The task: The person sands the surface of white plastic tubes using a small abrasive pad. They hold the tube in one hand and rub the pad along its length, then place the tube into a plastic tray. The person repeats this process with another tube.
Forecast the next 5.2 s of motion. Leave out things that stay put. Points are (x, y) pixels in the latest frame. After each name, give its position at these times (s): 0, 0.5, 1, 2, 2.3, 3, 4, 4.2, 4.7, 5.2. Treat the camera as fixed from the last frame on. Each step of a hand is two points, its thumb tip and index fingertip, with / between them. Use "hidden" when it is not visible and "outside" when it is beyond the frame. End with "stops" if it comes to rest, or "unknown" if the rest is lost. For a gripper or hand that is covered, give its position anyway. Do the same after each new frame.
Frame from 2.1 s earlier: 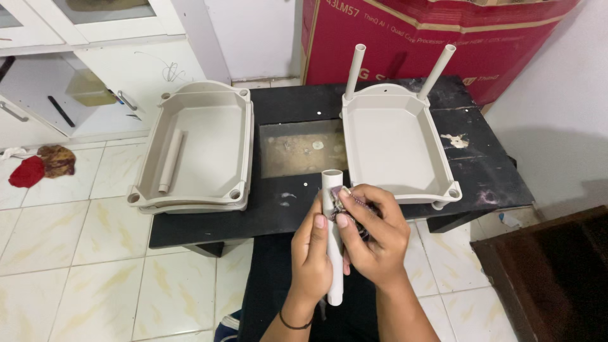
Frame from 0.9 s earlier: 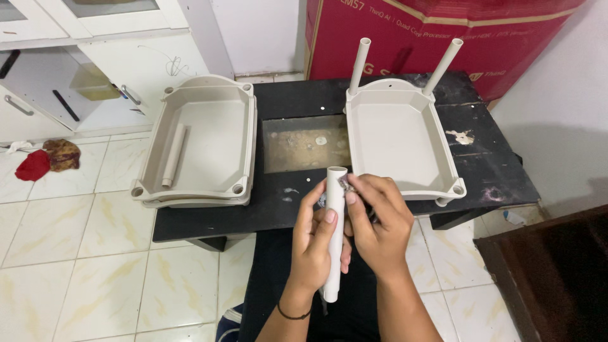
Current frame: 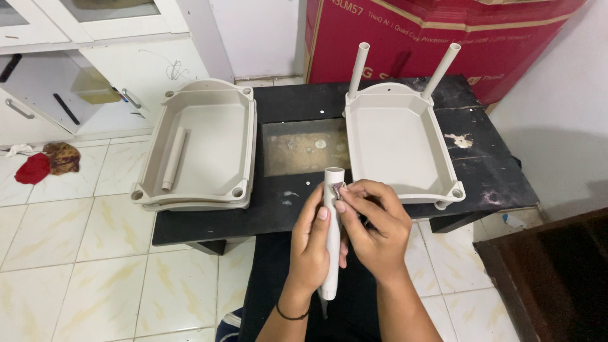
white plastic tube: (333, 235) (337, 237) (337, 242) (337, 238) (337, 241) (334, 242) (337, 243) (340, 244) stops
small crumpled purple patterned abrasive pad: (348, 198) (354, 188) (353, 199) (355, 205) (356, 206) (352, 206) (357, 208) (359, 199) (361, 209) (369, 201)
left hand: (323, 206)/(334, 180) (324, 209)/(337, 184) (323, 210)/(344, 187) (321, 211)/(333, 192) (322, 212)/(334, 195) (320, 211)/(333, 195) (331, 215)/(346, 199) stops
right hand: (339, 201)/(342, 187) (355, 192)/(352, 178) (347, 205)/(347, 191) (347, 207)/(350, 192) (350, 208)/(350, 193) (346, 209)/(344, 196) (350, 210)/(349, 199) (358, 202)/(357, 192) (356, 206)/(357, 196) (375, 193)/(380, 181)

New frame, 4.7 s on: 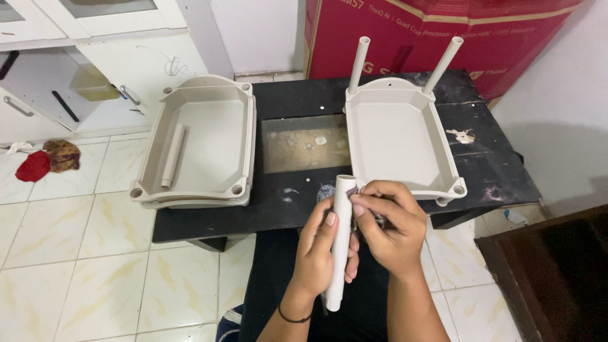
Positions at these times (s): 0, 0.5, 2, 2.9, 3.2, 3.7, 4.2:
white plastic tube: (340, 243) (343, 240) (343, 241) (348, 254) (345, 257) (341, 257) (341, 253)
small crumpled purple patterned abrasive pad: (361, 206) (369, 198) (360, 201) (366, 196) (364, 205) (358, 208) (355, 186)
left hand: (328, 212)/(352, 197) (331, 214)/(349, 193) (335, 212)/(349, 197) (335, 214)/(356, 190) (330, 216)/(345, 185) (330, 216)/(342, 189) (326, 211)/(343, 184)
right hand: (356, 203)/(356, 193) (375, 191)/(381, 178) (360, 197)/(361, 184) (365, 193)/(371, 189) (360, 204)/(366, 197) (352, 211)/(353, 199) (358, 189)/(358, 177)

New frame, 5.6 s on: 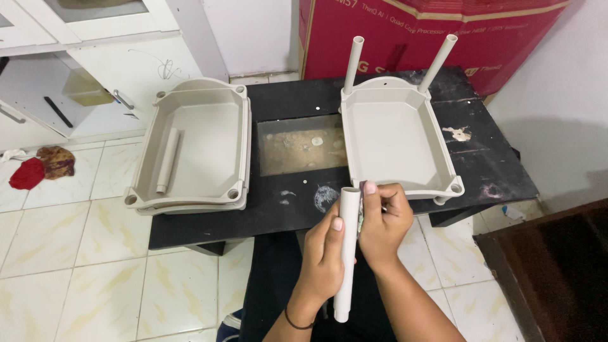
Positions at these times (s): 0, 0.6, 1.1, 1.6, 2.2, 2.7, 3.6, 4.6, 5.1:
small crumpled purple patterned abrasive pad: (363, 201) (363, 209) (367, 206) (353, 217) (356, 206) (359, 212) (358, 217) (361, 208) (359, 208)
left hand: (335, 217)/(351, 191) (335, 217)/(348, 194) (331, 218)/(347, 194) (321, 213)/(348, 202) (320, 213)/(341, 208) (326, 214)/(345, 207) (328, 216)/(338, 196) (328, 212)/(344, 197) (327, 212)/(343, 197)
right hand: (370, 188)/(369, 201) (355, 200)/(362, 207) (361, 195)/(369, 201) (339, 212)/(352, 211) (344, 194)/(354, 199) (348, 199)/(355, 204) (346, 210)/(357, 212) (355, 197)/(360, 204) (352, 198)/(359, 204)

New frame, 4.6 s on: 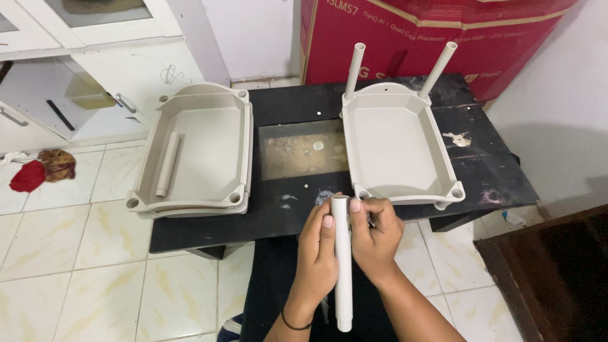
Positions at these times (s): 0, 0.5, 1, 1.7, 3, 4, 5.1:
small crumpled purple patterned abrasive pad: (361, 211) (359, 211) (341, 218) (347, 211) (357, 226) (352, 230) (349, 241)
left hand: (328, 215)/(343, 200) (327, 214)/(343, 200) (310, 214)/(329, 196) (323, 217)/(342, 206) (322, 217)/(343, 203) (317, 212)/(338, 196) (316, 215)/(335, 196)
right hand: (355, 200)/(360, 206) (352, 201)/(358, 207) (340, 226)/(341, 212) (343, 214)/(349, 205) (343, 219)/(349, 211) (339, 217)/(345, 211) (336, 232)/(342, 224)

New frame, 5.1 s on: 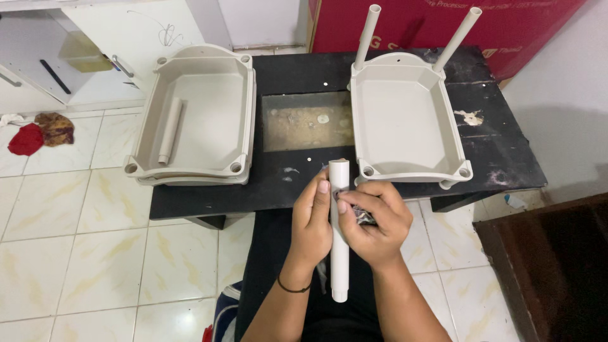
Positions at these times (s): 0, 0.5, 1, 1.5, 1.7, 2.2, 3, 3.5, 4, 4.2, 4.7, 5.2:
small crumpled purple patterned abrasive pad: (355, 209) (359, 197) (357, 201) (360, 204) (359, 201) (352, 196) (357, 190) (352, 198) (363, 195) (354, 201) (361, 190) (355, 201)
left hand: (322, 182)/(343, 164) (325, 181)/(340, 159) (321, 181)/(338, 161) (321, 182)/(336, 160) (325, 183)/(339, 161) (322, 184)/(326, 162) (329, 186)/(336, 168) (321, 183)/(328, 163) (333, 187)/(335, 168) (327, 184)/(331, 165) (333, 183)/(339, 168) (328, 180)/(337, 165)
right hand: (342, 200)/(349, 192) (346, 186)/(352, 179) (343, 189)/(350, 183) (346, 191)/(351, 185) (347, 192)/(353, 184) (348, 196)/(348, 180) (355, 187)/(359, 174) (341, 194)/(347, 184) (358, 182)/(361, 174) (345, 189)/(350, 180) (356, 182)/(360, 174) (341, 192)/(347, 183)

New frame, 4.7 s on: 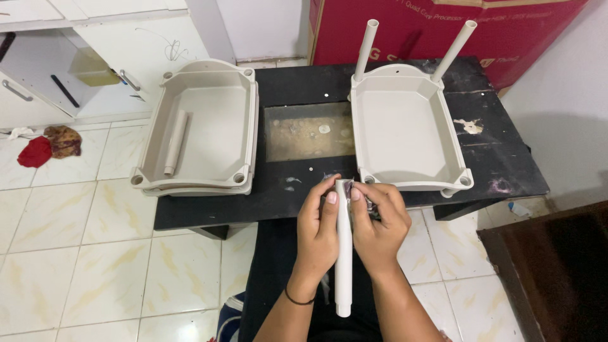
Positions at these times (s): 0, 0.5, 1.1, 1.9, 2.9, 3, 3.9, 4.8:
white plastic tube: (344, 247) (340, 248) (341, 249) (340, 246) (341, 240) (342, 239) (331, 202) (337, 185)
small crumpled purple patterned abrasive pad: (360, 201) (355, 213) (357, 209) (357, 212) (363, 203) (362, 203) (344, 201) (381, 184)
left hand: (332, 195)/(338, 179) (328, 192)/(336, 177) (330, 193)/(337, 179) (329, 193)/(335, 177) (330, 194)/(341, 178) (327, 192)/(341, 180) (306, 180)/(326, 185) (304, 188)/(300, 168)
right hand: (355, 193)/(358, 186) (340, 203)/(346, 195) (344, 199)/(350, 193) (342, 203)/(347, 196) (350, 193)/(354, 188) (349, 193)/(352, 189) (333, 198)/(337, 190) (383, 170)/(382, 174)

